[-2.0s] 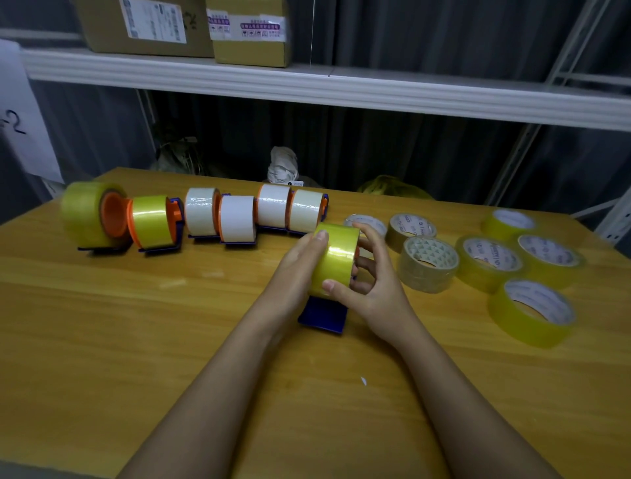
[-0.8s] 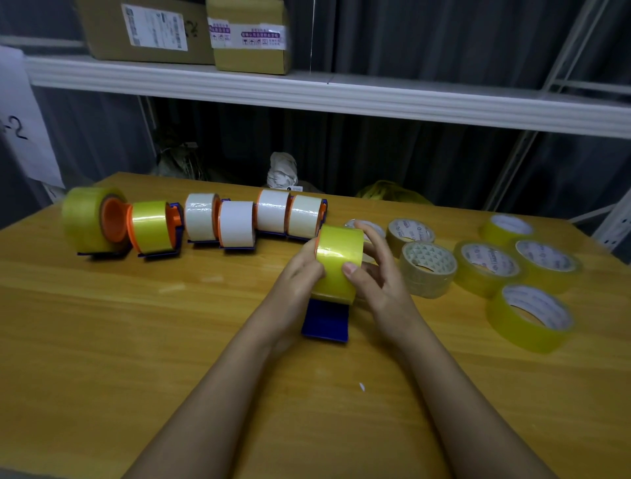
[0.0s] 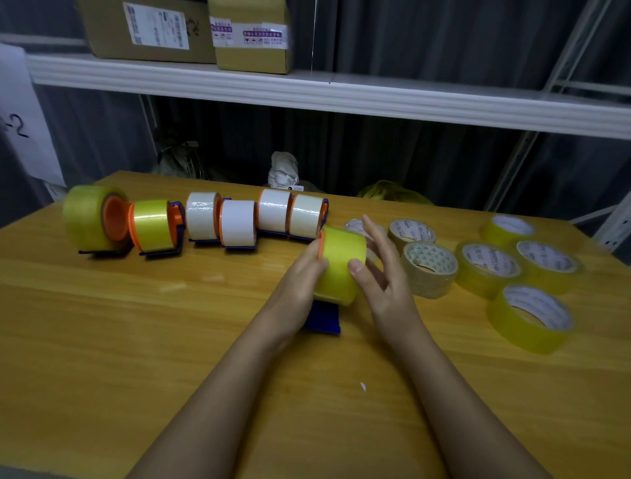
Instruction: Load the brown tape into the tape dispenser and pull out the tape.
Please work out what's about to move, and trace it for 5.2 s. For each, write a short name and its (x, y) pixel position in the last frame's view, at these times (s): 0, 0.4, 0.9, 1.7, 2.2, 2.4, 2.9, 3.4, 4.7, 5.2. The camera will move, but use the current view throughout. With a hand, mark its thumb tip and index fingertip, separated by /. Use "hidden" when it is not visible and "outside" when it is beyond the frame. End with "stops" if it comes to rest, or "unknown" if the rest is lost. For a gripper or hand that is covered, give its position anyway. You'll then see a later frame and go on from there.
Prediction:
orange and blue tape dispenser with yellow tape roll: (337, 271) (335, 266) (337, 272) (335, 270) (333, 269) (332, 267) (325, 262) (328, 262) (336, 268) (329, 267)
left hand: (336, 256)/(353, 236) (361, 284)/(364, 242) (359, 299)/(370, 259) (363, 297)/(372, 259) (360, 298)/(366, 262) (358, 293)/(364, 263) (358, 287)/(359, 255) (358, 288)/(362, 252) (365, 279)/(368, 261) (340, 256)/(349, 250)
right hand: (349, 261)/(359, 218) (355, 261)/(353, 252) (375, 252)/(368, 246) (371, 257)/(364, 253) (367, 260)/(362, 255) (363, 265)/(359, 253) (355, 268)/(348, 261) (364, 259)/(359, 259) (370, 255)/(368, 256) (350, 267)/(346, 250)

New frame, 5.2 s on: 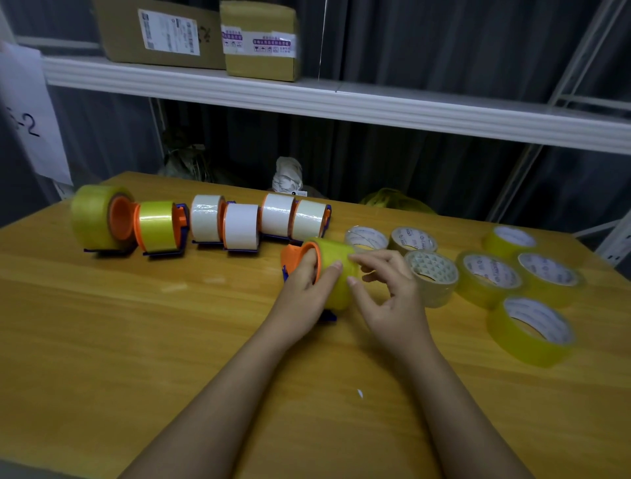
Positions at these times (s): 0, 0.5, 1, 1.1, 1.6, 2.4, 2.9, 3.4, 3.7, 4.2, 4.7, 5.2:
orange and blue tape dispenser with yellow tape roll: (329, 273) (332, 274) (339, 282) (337, 281) (336, 291) (332, 278) (333, 282) (334, 278) (342, 273) (346, 266) (346, 266) (344, 277)
right hand: (350, 273)/(348, 256) (353, 268)/(350, 266) (371, 263)/(367, 264) (369, 262)/(367, 265) (361, 267)/(360, 268) (309, 306)/(348, 233) (314, 318)/(359, 234) (313, 319)/(354, 242) (337, 284)/(353, 249) (322, 303)/(361, 248) (357, 256)/(355, 253) (360, 262)/(356, 263)

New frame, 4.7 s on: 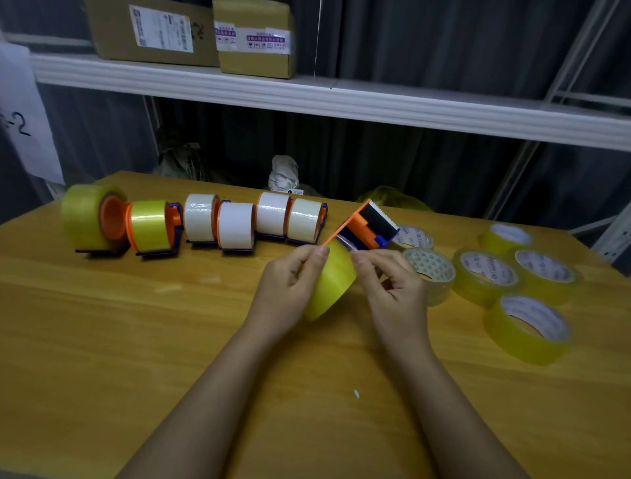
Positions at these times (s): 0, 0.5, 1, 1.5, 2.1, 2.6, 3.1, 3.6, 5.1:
orange and blue tape dispenser with yellow tape roll: (341, 265) (339, 276) (343, 278) (339, 278) (345, 279) (343, 276) (338, 272) (329, 268) (331, 273)
left hand: (327, 247)/(339, 256) (344, 267)/(342, 268) (343, 265)/(344, 265) (357, 275)/(342, 278) (337, 258)/(339, 258) (332, 251)/(351, 258) (325, 249)/(352, 265) (318, 244)/(352, 259) (332, 246)/(326, 264)
right hand: (352, 255)/(350, 252) (356, 261)/(351, 262) (376, 257)/(370, 259) (373, 258)/(369, 261) (363, 259)/(357, 262) (356, 255)/(352, 257) (343, 252)/(342, 257) (328, 256)/(332, 256) (380, 248)/(378, 258)

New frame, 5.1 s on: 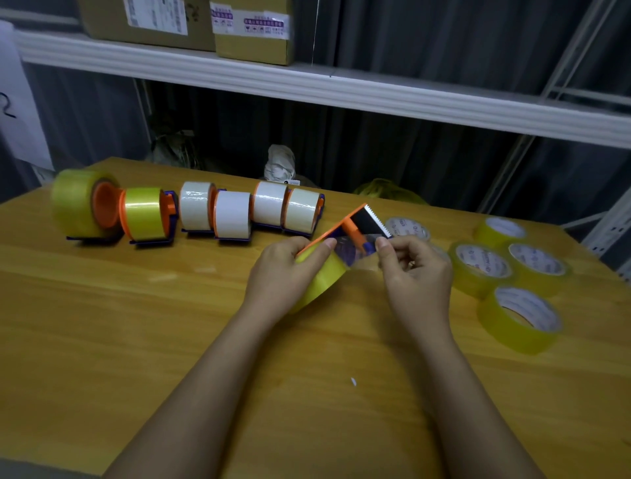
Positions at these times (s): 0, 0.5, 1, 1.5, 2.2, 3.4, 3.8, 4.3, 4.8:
orange and blue tape dispenser with yellow tape roll: (330, 263) (335, 264) (334, 266) (336, 269) (337, 274) (338, 276) (337, 273) (336, 271) (333, 268)
left hand: (332, 236)/(324, 254) (342, 248)/(328, 256) (344, 250)/(327, 260) (346, 256)/(331, 265) (345, 257)/(324, 275) (350, 265)/(334, 275) (340, 270)/(339, 272) (357, 272)/(342, 265) (334, 276)/(338, 265)
right hand: (380, 238)/(377, 249) (391, 237)/(389, 253) (389, 241)/(394, 261) (390, 240)/(394, 260) (393, 239)/(391, 243) (400, 239)/(392, 240) (408, 236)/(396, 239) stops

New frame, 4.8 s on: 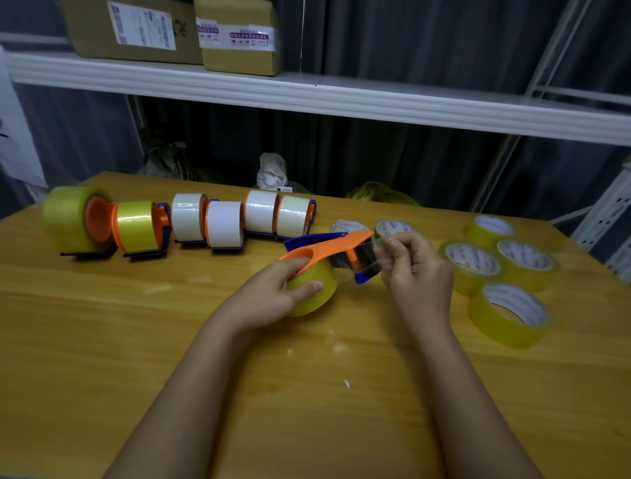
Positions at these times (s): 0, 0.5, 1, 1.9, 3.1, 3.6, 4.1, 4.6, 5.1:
left hand: (324, 280)/(327, 269) (324, 259)/(312, 251) (322, 267)/(319, 243) (312, 247)/(306, 253) (310, 248)/(308, 253) (317, 253)/(315, 261) (334, 263)/(324, 262) (330, 261)/(324, 264) (320, 271)/(329, 257)
right hand: (395, 240)/(385, 242) (387, 241)/(379, 245) (394, 235)/(385, 237) (445, 216)/(411, 229) (372, 247)/(373, 249) (382, 232)/(373, 242) (383, 236)/(375, 242) (393, 238)/(388, 244) (414, 232)/(409, 238)

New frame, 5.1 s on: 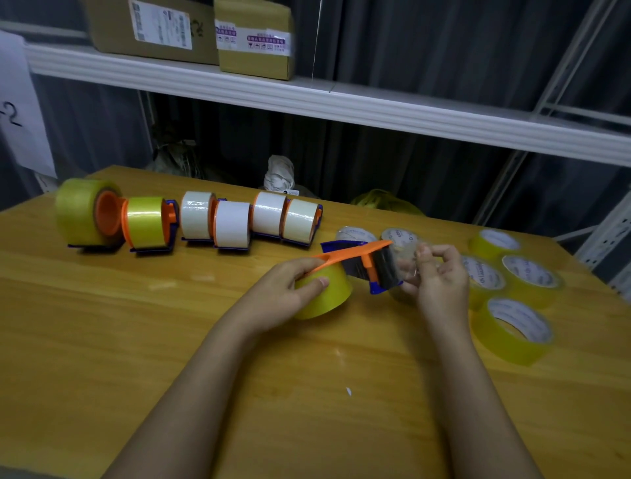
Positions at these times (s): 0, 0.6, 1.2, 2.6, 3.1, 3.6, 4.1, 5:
orange and blue tape dispenser with yellow tape roll: (333, 279) (318, 267) (314, 250) (318, 260) (322, 262) (336, 259) (327, 262) (219, 261)
left hand: (327, 276)/(336, 263) (311, 255)/(305, 266) (302, 241)/(296, 259) (309, 249)/(312, 256) (316, 248)/(317, 260) (315, 235)/(329, 253) (304, 228)/(306, 242) (217, 231)/(223, 246)
right hand: (423, 242)/(417, 249) (396, 241)/(398, 247) (390, 238)/(382, 233) (385, 243)/(382, 234) (379, 250)/(366, 243) (314, 299)/(360, 222) (323, 277)/(336, 244) (264, 225)/(247, 267)

